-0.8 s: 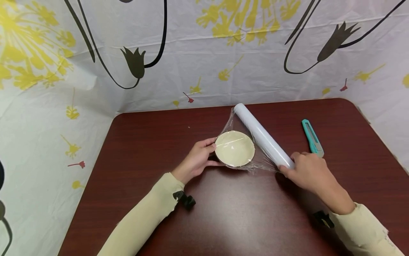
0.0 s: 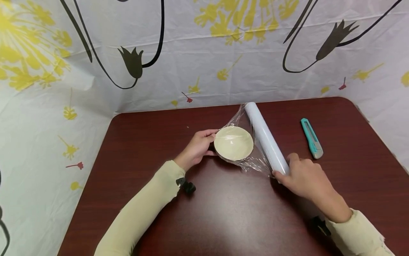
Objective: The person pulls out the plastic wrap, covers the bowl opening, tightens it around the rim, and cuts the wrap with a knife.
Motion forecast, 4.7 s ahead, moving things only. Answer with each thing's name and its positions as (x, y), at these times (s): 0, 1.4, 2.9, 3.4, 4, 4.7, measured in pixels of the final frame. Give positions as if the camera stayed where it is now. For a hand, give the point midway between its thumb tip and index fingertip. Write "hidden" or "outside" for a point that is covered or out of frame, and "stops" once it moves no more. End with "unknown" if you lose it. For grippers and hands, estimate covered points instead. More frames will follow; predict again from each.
roll of plastic wrap: (268, 141) (269, 145) (275, 140) (278, 142) (283, 142) (285, 145)
right hand: (286, 168) (279, 159) (281, 156) (287, 152) (291, 154) (290, 156)

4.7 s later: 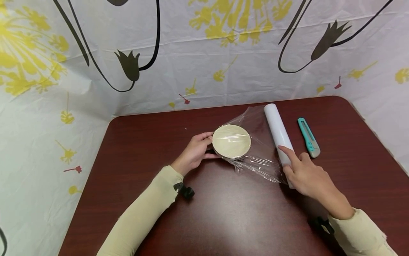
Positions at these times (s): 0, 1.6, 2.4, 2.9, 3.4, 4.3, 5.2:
left hand: (220, 136) (219, 135) (219, 135) (219, 135) (219, 135) (219, 136) (227, 124)
right hand: (287, 155) (319, 137) (319, 142) (315, 142) (312, 138) (317, 134) (313, 135)

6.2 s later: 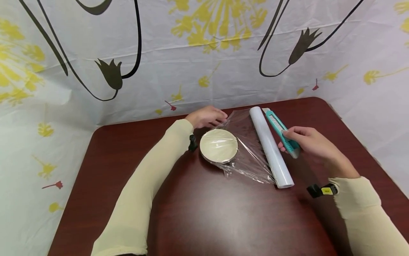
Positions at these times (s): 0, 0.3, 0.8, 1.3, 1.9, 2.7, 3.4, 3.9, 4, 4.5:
teal utility knife: (282, 133) (276, 131) (264, 128) (257, 127) (252, 128) (252, 129) (254, 131) (255, 134) (256, 135) (261, 142)
right hand: (286, 135) (280, 132) (269, 128) (260, 129) (256, 130) (258, 131) (261, 132) (262, 136) (263, 137) (267, 143)

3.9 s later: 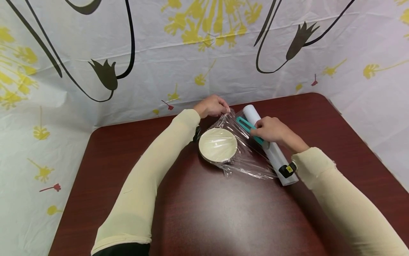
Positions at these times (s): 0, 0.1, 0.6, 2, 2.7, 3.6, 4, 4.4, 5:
teal utility knife: (253, 132) (254, 133) (259, 140) (275, 162) (287, 181) (298, 201) (303, 207) (304, 204) (293, 178)
right hand: (260, 134) (260, 135) (265, 141) (279, 164) (293, 183) (306, 205) (309, 211) (310, 207) (301, 181)

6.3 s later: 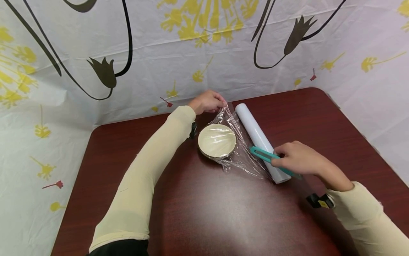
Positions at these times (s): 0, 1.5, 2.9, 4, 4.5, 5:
teal utility knife: (275, 161) (288, 181) (305, 201) (295, 158) (290, 135) (292, 133)
left hand: (230, 105) (229, 105) (227, 105) (208, 128) (203, 133) (204, 135)
right hand: (282, 165) (293, 182) (312, 199) (304, 158) (295, 134) unknown

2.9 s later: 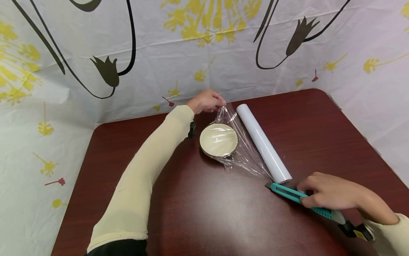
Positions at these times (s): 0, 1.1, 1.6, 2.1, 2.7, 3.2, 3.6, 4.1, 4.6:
teal utility knife: (306, 201) (296, 159) (291, 136) (293, 134) stops
left hand: (229, 105) (210, 128) (205, 133) (206, 135) (205, 136) (206, 137) stops
right hand: (313, 200) (305, 159) (296, 135) unknown

